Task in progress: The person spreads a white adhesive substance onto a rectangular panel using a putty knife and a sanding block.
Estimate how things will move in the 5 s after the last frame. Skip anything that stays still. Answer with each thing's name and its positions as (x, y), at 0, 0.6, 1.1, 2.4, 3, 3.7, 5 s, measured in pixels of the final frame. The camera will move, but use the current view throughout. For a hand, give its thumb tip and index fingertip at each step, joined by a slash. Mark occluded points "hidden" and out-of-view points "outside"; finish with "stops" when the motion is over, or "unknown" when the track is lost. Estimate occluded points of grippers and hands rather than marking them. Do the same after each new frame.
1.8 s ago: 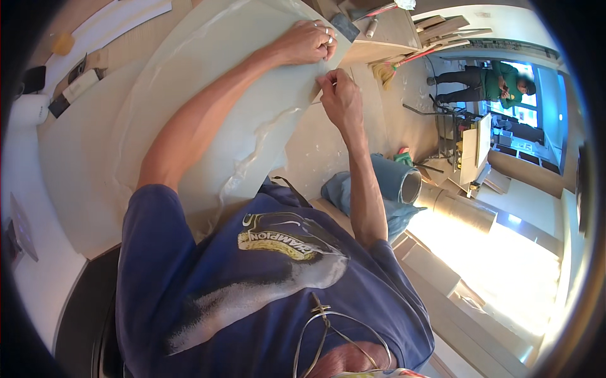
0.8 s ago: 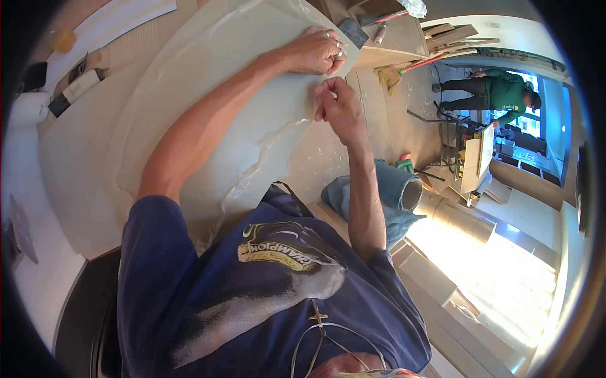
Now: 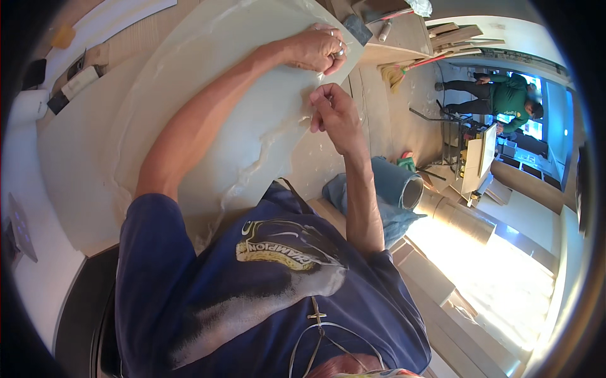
left hand: (320, 63)/(320, 72) (318, 61)/(321, 70) (316, 56)/(316, 62) (307, 51)/(306, 57) (307, 44)/(308, 52) (306, 44)/(305, 51) (314, 20)/(319, 15)
right hand: (313, 97)/(311, 102) (310, 105)/(316, 102) (337, 85)/(339, 81) (296, 105)/(310, 114) (339, 127)/(338, 120) (313, 128)/(316, 125) (328, 30)/(338, 27)

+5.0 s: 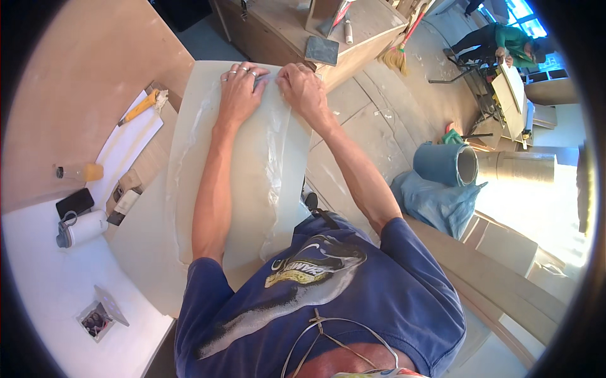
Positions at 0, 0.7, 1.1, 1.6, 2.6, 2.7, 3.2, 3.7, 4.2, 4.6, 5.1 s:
pale rectangular panel with protective film: (237, 159) (237, 159) (237, 159) (237, 159) (251, 211) (256, 211) (252, 215) (261, 221) (267, 230) (264, 230) (259, 225)
left hand: (264, 80)/(265, 73) (263, 86)/(261, 80) (253, 78)/(252, 73) (164, 202)/(156, 195) (210, 253)/(191, 249) (221, 260)/(203, 256) (222, 277)/(218, 268) (226, 282)/(227, 274) (227, 282)/(226, 273) (230, 281)/(229, 269) (236, 275)/(234, 264)
right hand: (279, 81)/(286, 73) (309, 197)/(305, 184) (360, 200)/(362, 186) (318, 241)/(314, 230) (323, 240)/(325, 209) (330, 232)/(330, 204) (330, 214)/(322, 196) (337, 220)/(330, 206) (351, 249)/(345, 233) (359, 247)/(360, 244) (365, 244)/(365, 240)

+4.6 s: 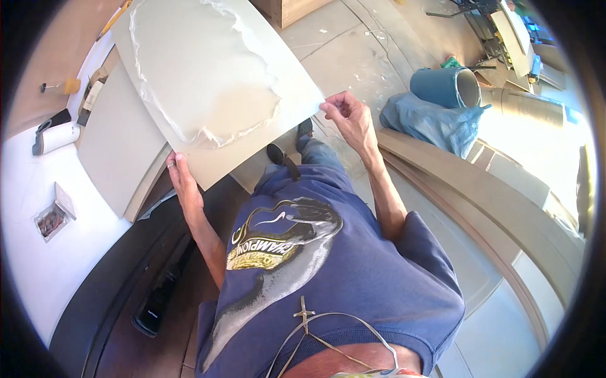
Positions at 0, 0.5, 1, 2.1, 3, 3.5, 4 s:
pale rectangular panel with protective film: (201, 68) (203, 65) (211, 53) (199, 56) (186, 73) (171, 90) (175, 83)
left hand: (176, 156)/(180, 149) (183, 149)/(186, 142) (189, 146)/(188, 139) (180, 157)/(185, 146) (174, 172)/(178, 158) (182, 184)/(182, 191) (162, 153)/(150, 157)
right hand: (325, 105)/(328, 106) (333, 100)/(335, 101) (355, 85)/(359, 86) (323, 103)/(329, 99) (335, 25)/(334, 30) outside outside

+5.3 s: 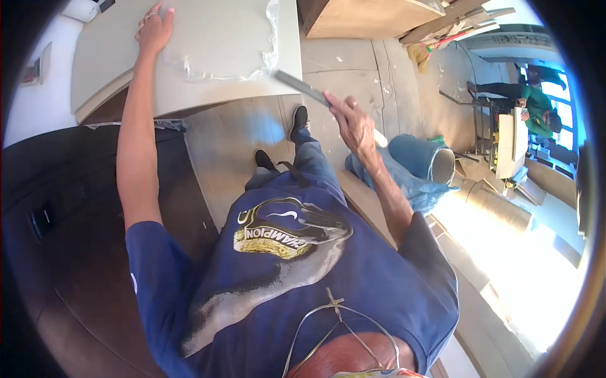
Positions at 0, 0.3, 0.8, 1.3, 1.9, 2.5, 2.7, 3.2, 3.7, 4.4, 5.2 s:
pale rectangular panel with protective film: (220, 21) (220, 19) (222, 14) (223, 14) (220, 13) (218, 14) (225, 9) (222, 19) (220, 11) (221, 9) (222, 4)
flat metal file with pale handle: (327, 100) (330, 99) (324, 73) (331, 96) (325, 61) (333, 82) (333, 72) (324, 22) outside outside outside
right hand: (330, 100)/(323, 84) (328, 105)/(321, 88) (321, 86)/(314, 68) (323, 102)/(316, 84) (314, 69)/(312, 52) (327, 100)/(326, 85) (320, 80)/(317, 65) (312, 44)/(310, 30) outside outside outside

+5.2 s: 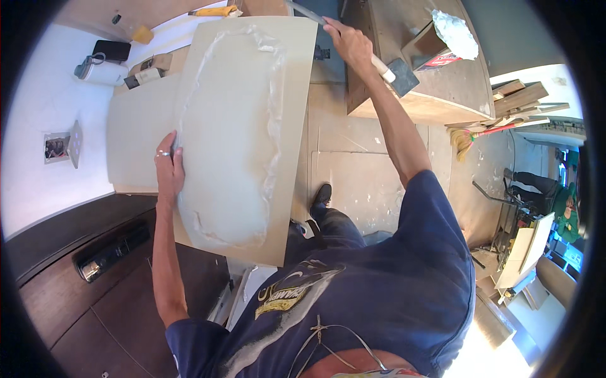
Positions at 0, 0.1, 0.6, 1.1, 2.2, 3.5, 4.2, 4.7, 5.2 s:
pale rectangular panel with protective film: (235, 132) (234, 133) (231, 130) (241, 126) (255, 124) (253, 132) (250, 138) (251, 137) (244, 134)
flat metal file with pale handle: (337, 30) (332, 50) (361, 124) (353, 258) (300, 285) (313, 252) (300, 270) (297, 271) (317, 253)
left hand: (177, 150)/(173, 134) (176, 151)/(173, 135) (176, 149)/(173, 133) (182, 136)/(179, 121) (195, 120)/(191, 106) (200, 120)/(195, 105) (195, 125)/(191, 108) stops
right hand: (326, 32)/(326, 25) (326, 45)/(326, 37) (359, 127)/(360, 118) (360, 248)/(359, 246) (302, 282)/(297, 280) (302, 246)/(306, 241) (297, 273)/(304, 265) (294, 271)/(303, 266) (305, 256)/(316, 249)

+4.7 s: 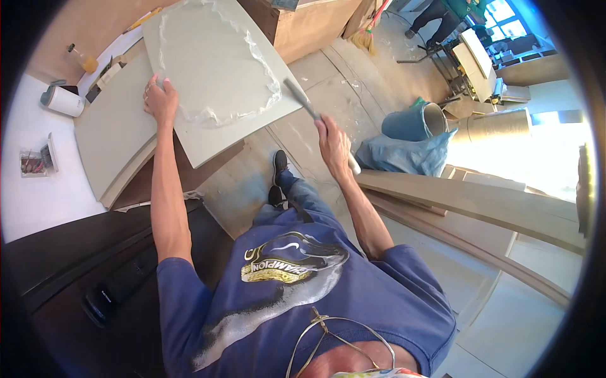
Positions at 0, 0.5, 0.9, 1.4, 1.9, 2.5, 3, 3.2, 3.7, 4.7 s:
pale rectangular panel with protective film: (212, 66) (205, 69) (204, 74) (200, 75) (199, 84) (199, 76) (197, 77) (197, 73) stops
flat metal file with pale handle: (320, 120) (320, 92) (324, 93) (298, 77) (270, 55) (236, 7) (230, 1) outside stops
left hand: (164, 81)/(153, 75) (162, 83)/(151, 78) (157, 86)/(146, 81) (159, 88)/(148, 83) (154, 94)/(145, 89) stops
right hand: (318, 118)/(321, 116) (313, 96)/(317, 97) (318, 95)/(316, 99) (296, 79)/(298, 82) (271, 61)/(273, 61) (234, 9)/(236, 13) outside/(226, 2) outside stops

